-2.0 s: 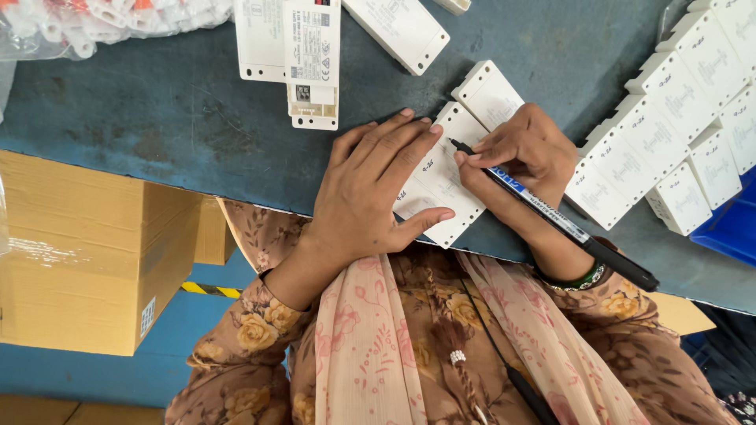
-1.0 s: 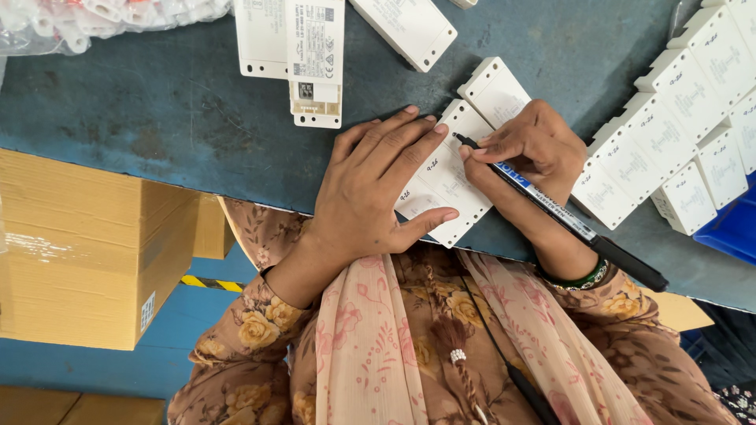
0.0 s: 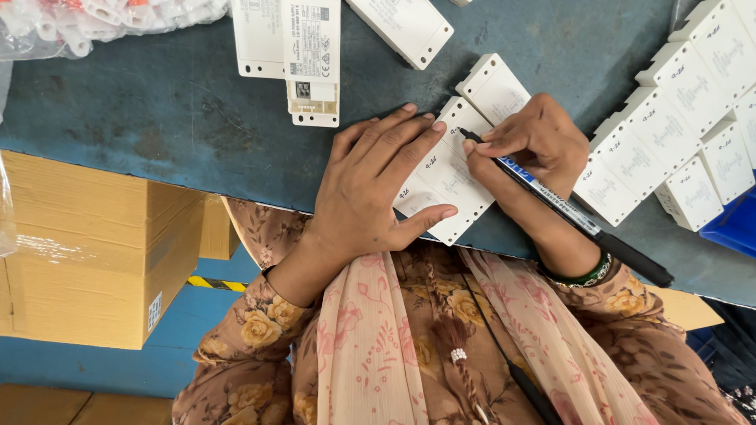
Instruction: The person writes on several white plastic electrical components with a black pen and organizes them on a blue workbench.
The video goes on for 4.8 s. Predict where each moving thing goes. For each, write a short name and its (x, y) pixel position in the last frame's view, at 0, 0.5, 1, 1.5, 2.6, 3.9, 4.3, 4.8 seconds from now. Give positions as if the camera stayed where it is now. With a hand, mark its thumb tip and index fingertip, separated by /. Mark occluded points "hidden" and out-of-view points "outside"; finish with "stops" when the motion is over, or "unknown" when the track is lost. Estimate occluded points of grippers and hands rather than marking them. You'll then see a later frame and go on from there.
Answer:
black marker pen: (565, 207) (565, 210) (563, 204) (567, 204) (589, 171) (592, 174) stops
left hand: (458, 211)/(437, 126) (456, 211)/(438, 126) (457, 211)/(437, 127) (457, 211)/(438, 125) (484, 177)/(471, 80) (484, 180)/(471, 83) unknown
right hand: (467, 144)/(492, 154) (467, 145)/(490, 156) (467, 140)/(490, 149) (472, 143)/(493, 153) (488, 106)/(513, 121) (494, 108)/(516, 127) stops

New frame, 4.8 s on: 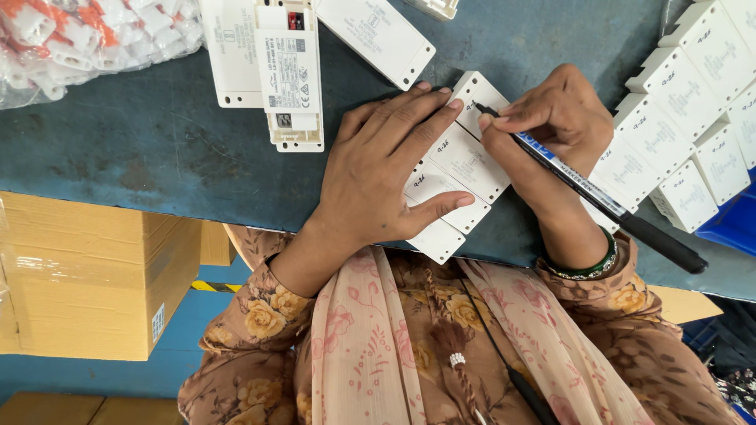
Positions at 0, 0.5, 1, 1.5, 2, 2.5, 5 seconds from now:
black marker pen: (591, 187) (596, 184) (593, 187) (691, 182) (563, 152) outside outside
row of four white components: (463, 166) (463, 166) (463, 166) (463, 166) (459, 138) (731, 58) outside
left hand: (472, 200)/(456, 104) (473, 201)/(456, 101) (473, 202)/(453, 103) (444, 234)/(425, 99) (420, 212)/(396, 125) (638, 150)/outside outside
right hand: (483, 116)/(508, 135) (488, 113)/(513, 132) (486, 116)/(511, 135) (656, 81)/(649, 68) (552, 100)/(533, 24) outside outside

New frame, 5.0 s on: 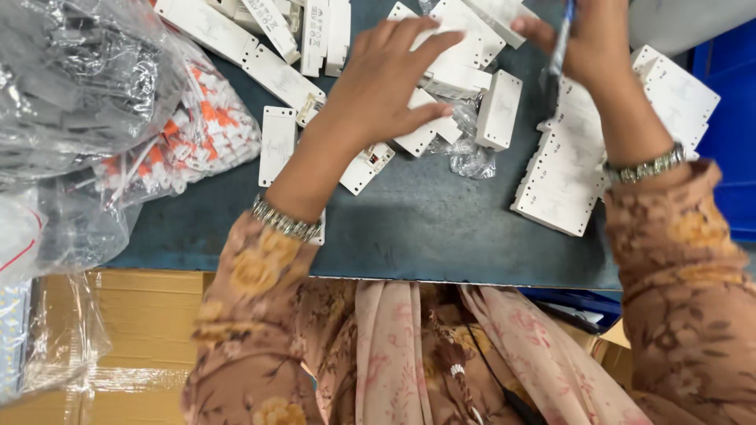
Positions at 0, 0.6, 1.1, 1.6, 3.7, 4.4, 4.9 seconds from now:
black marker pen: (560, 53) (479, 132) (532, 221) (514, 168) hidden (574, 220) (658, 329)
crumpled clear plastic wrapper: (470, 148) (470, 148) (454, 143) (467, 135) (422, 121) (564, 146) (685, 406)
left hand: (446, 112)/(456, 34) (428, 185)/(441, 151) (442, 121)/(432, 121) unknown
right hand: (519, 31)/(537, 5) (456, 116)/(467, 75) (501, 195)/(517, 159) (484, 152)/(502, 113) unknown

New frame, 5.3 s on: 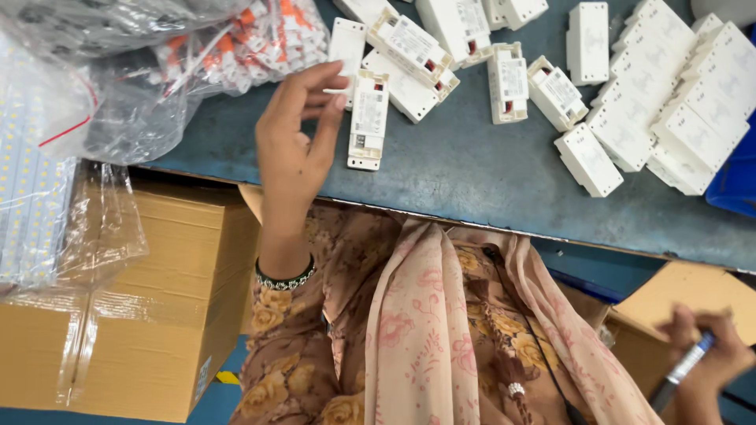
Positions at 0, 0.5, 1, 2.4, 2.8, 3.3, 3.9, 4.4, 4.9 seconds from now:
black marker pen: (685, 366) (437, 78) (567, 192) (555, 150) (528, 140) (590, 150) (531, 183) (563, 189) (559, 199)
white plastic component: (369, 116) (350, 105) (447, 206) (457, 201) stops
white plastic component: (409, 45) (401, 22) (487, 150) (470, 178) stops
white plastic component: (508, 83) (508, 83) (508, 83) (508, 83) (508, 92) (506, 137) (480, 136) (482, 153) (482, 153)
left hand: (356, 103)/(344, 67) (365, 131)/(335, 82) (441, 185)/(429, 170) (448, 234)/(477, 158) (422, 181)/(402, 114) (495, 146)/(494, 112) (459, 233)/(441, 155) (454, 208)/(429, 136) (430, 188)/(406, 132)
right hand: (671, 311)/(676, 324) (403, 71)/(419, 16) (510, 154)/(511, 139) (511, 134)/(549, 113) (521, 130)/(533, 108) (533, 120)/(534, 111) (485, 170)/(491, 131) (527, 149)/(530, 125) (534, 157)/(530, 133)

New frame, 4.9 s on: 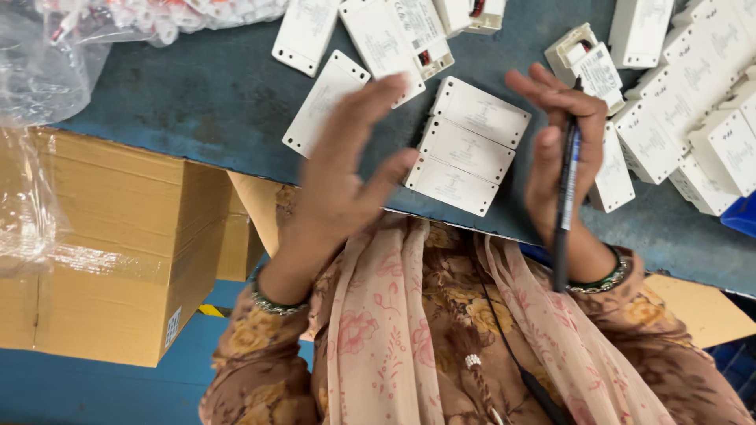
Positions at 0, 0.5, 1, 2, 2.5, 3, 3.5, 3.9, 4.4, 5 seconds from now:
black marker pen: (568, 183) (609, 186) (603, 178) (520, 151) (561, 165) (523, 128) (539, 127) (517, 143) (517, 146) (647, 136)
white plastic component: (321, 100) (417, 97) (487, 86) (462, 79) (456, 88) stops
white plastic component: (380, 47) (380, 47) (384, 56) (390, 68) outside (500, 37) (525, 30) (522, 32) (535, 47) (701, 39)
white plastic component: (423, 33) (423, 33) (421, 33) (417, 32) (405, 37) (422, 73) (404, 62) (450, 73) (490, 81) (656, 72)
left hand: (421, 157)/(399, 82) (408, 137)/(390, 72) (431, 84)/(455, 64) (368, 96)/outside (399, 51)/outside (409, 62)/(449, 40) (429, 65)/(397, 9) (448, 83)/(419, 28) (492, 119)/(473, 35) outside
right hand: (549, 130)/(547, 99) (612, 109)/(598, 100) (589, 102)/(596, 95) (483, 137)/(500, 97) (516, 124)/(538, 85) (474, 101)/(516, 20) (500, 76)/(554, 8) (488, 87)/(533, 26) (471, 129)/(563, 22) (591, 98)/(746, 21)

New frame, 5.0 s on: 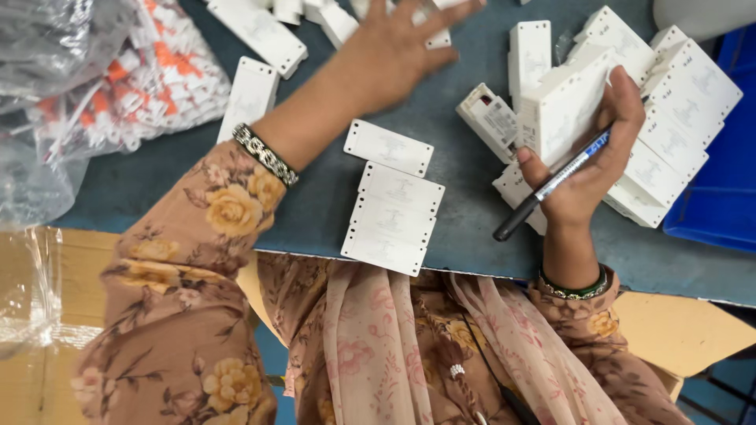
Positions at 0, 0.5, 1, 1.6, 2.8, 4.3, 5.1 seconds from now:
black marker pen: (565, 172) (545, 156) (450, 143) (479, 119) (437, 145) (486, 245) (483, 288)
white plastic component: (573, 100) (543, 89) (431, 89) (419, 95) stops
white plastic component: (553, 124) (518, 116) (416, 116) stops
left hand: (421, 63)/(445, 56) (418, 145)/(429, 63) (421, 275)/(438, 241) (369, 248)/(367, 172) (382, 266)/(352, 184) (372, 249)/(368, 244) (371, 249)/(369, 249)
right hand: (516, 146)/(613, 82) (510, 152)/(564, 70) (427, 158)/(433, 70) (439, 128)/(472, 48) (434, 116)/(454, 81) (412, 242)/(420, 234) (401, 259)/(415, 258)

